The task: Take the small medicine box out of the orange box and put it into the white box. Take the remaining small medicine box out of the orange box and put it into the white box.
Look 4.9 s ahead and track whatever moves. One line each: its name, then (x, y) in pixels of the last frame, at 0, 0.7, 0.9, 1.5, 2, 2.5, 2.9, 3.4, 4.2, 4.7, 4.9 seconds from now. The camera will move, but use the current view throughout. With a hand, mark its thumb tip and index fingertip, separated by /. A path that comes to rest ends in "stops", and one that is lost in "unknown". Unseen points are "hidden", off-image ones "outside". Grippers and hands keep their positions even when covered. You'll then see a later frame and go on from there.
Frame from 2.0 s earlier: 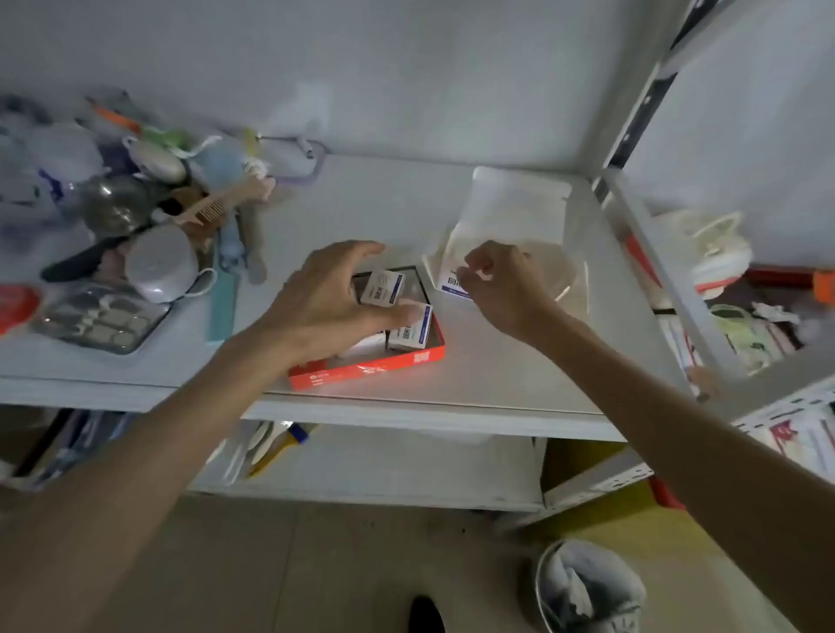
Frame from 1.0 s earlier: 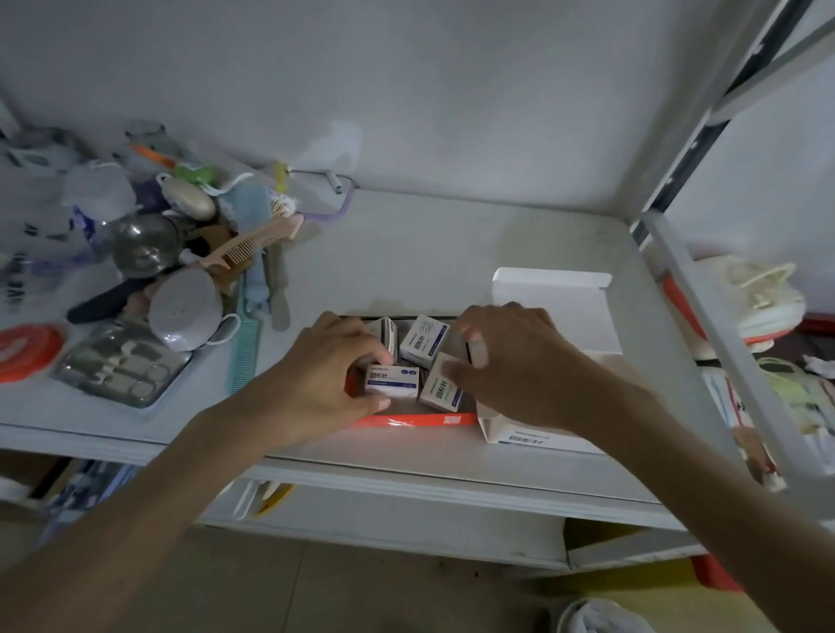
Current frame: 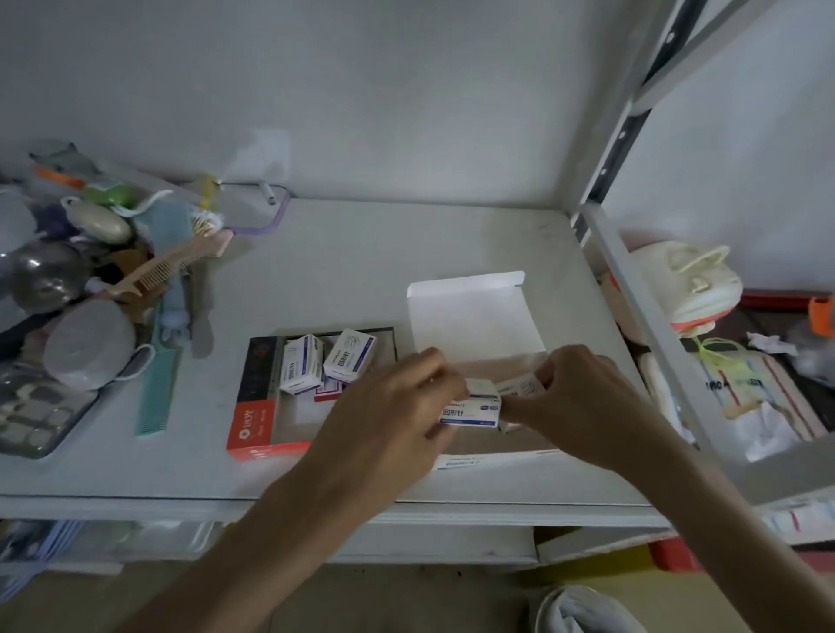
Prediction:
white cardboard box with lid: (485, 388) (485, 388) (485, 388) (485, 389) (486, 404) (479, 400) (479, 400) (479, 400) (479, 400) (469, 397) (468, 396)
small white and blue box: (471, 406) (481, 432) (486, 427) (473, 433) (445, 437) (437, 431) stops
small white and blue box: (519, 392) (522, 405) (528, 405) (521, 416) (488, 433) stops
small white and blue box: (350, 355) (350, 355) (350, 355) (350, 355) (350, 355) (344, 359) (349, 365) (519, 403) (515, 404) (484, 406) (484, 406)
small white and blue box: (301, 364) (301, 364) (301, 364) (301, 364) (301, 364) (295, 367) (299, 368) (348, 339) (476, 402) (414, 380) (414, 380)
left hand: (450, 437)/(460, 407) (463, 427)/(462, 418) (463, 417)/(469, 412) (496, 491)/(453, 414) (491, 449)/(476, 398) (312, 412)/(312, 337) (303, 398)/(332, 339) (386, 365)/(372, 323) (449, 404)/(466, 396) (461, 473)/(432, 359) (460, 470)/(431, 356)
right hand: (486, 401)/(506, 400) (496, 421)/(502, 380) (504, 416)/(497, 373) (511, 422)/(494, 379) (506, 376)/(494, 386) (368, 363)/(326, 342) (363, 367)/(344, 347) (509, 433)/(504, 388) (513, 425)/(487, 384) (489, 406)/(482, 382) (491, 411)/(483, 380)

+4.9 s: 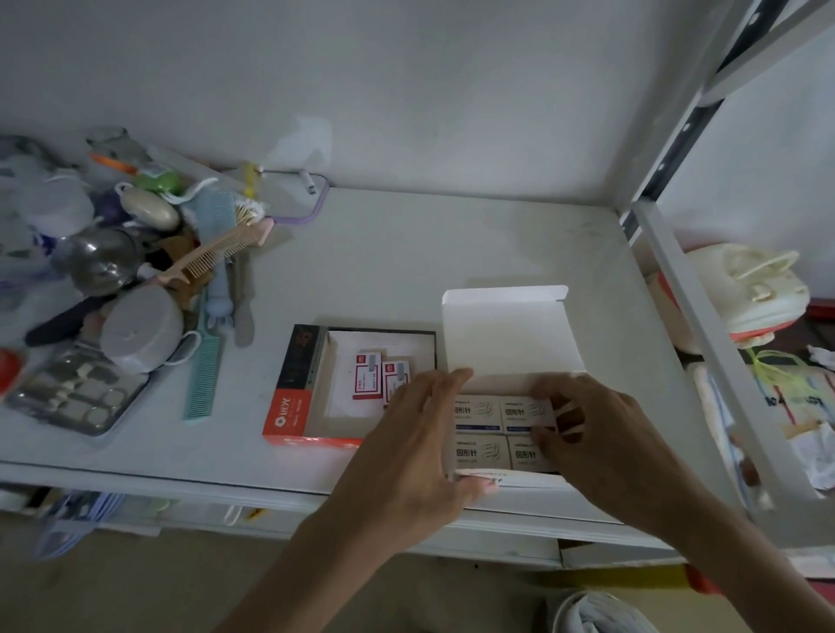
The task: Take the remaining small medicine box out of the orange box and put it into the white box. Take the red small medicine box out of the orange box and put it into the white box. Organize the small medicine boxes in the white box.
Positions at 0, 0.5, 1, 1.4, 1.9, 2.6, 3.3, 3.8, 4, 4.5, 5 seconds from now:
orange cardboard box: (350, 386) (350, 386) (350, 386) (350, 386) (350, 386) (350, 386) (350, 386) (368, 391) (374, 394) (378, 386) (378, 388)
white cardboard box with lid: (513, 405) (518, 385) stops
small white and blue box: (481, 453) (481, 453) (481, 453) (481, 453) (481, 453) (481, 453) (481, 453) (481, 453) (481, 453) (494, 425) (494, 430)
small white and blue box: (530, 454) (530, 454) (530, 454) (530, 454) (530, 454) (530, 454) (530, 454) (530, 454) (530, 454) (542, 432) (540, 435)
small white and blue box: (527, 415) (531, 391) stops
small white and blue box: (476, 414) (476, 414) (476, 414) (476, 414) (476, 414) (476, 414) (476, 414) (476, 414) (476, 414) (495, 387) (491, 398)
small red and white box: (368, 375) (368, 375) (364, 365) (361, 374) (344, 405) (336, 419) (333, 418) (343, 425) (348, 428) (352, 418) (355, 418)
small red and white box: (397, 378) (397, 378) (389, 380) (386, 369) (387, 383) (380, 414) (386, 421) (391, 430) (395, 434) (399, 422) (401, 422)
left hand: (502, 481)/(477, 362) (509, 451)/(480, 332) (391, 373)/(383, 331) (349, 395)/(388, 334) (371, 429)/(382, 377) (364, 457)/(368, 400) (371, 436)/(367, 363) (340, 394)/(316, 325) (349, 394)/(321, 327) (337, 380)/(317, 325) (347, 372)/(320, 324)
right hand: (535, 421)/(528, 388) (541, 392)/(534, 362) (393, 381)/(373, 359) (374, 387)/(382, 350) (400, 378)/(402, 372) (391, 408)/(385, 392) (419, 355)/(388, 359) (627, 389)/(616, 380) (634, 393)/(598, 417) (620, 402)/(582, 418) (590, 378)/(599, 363)

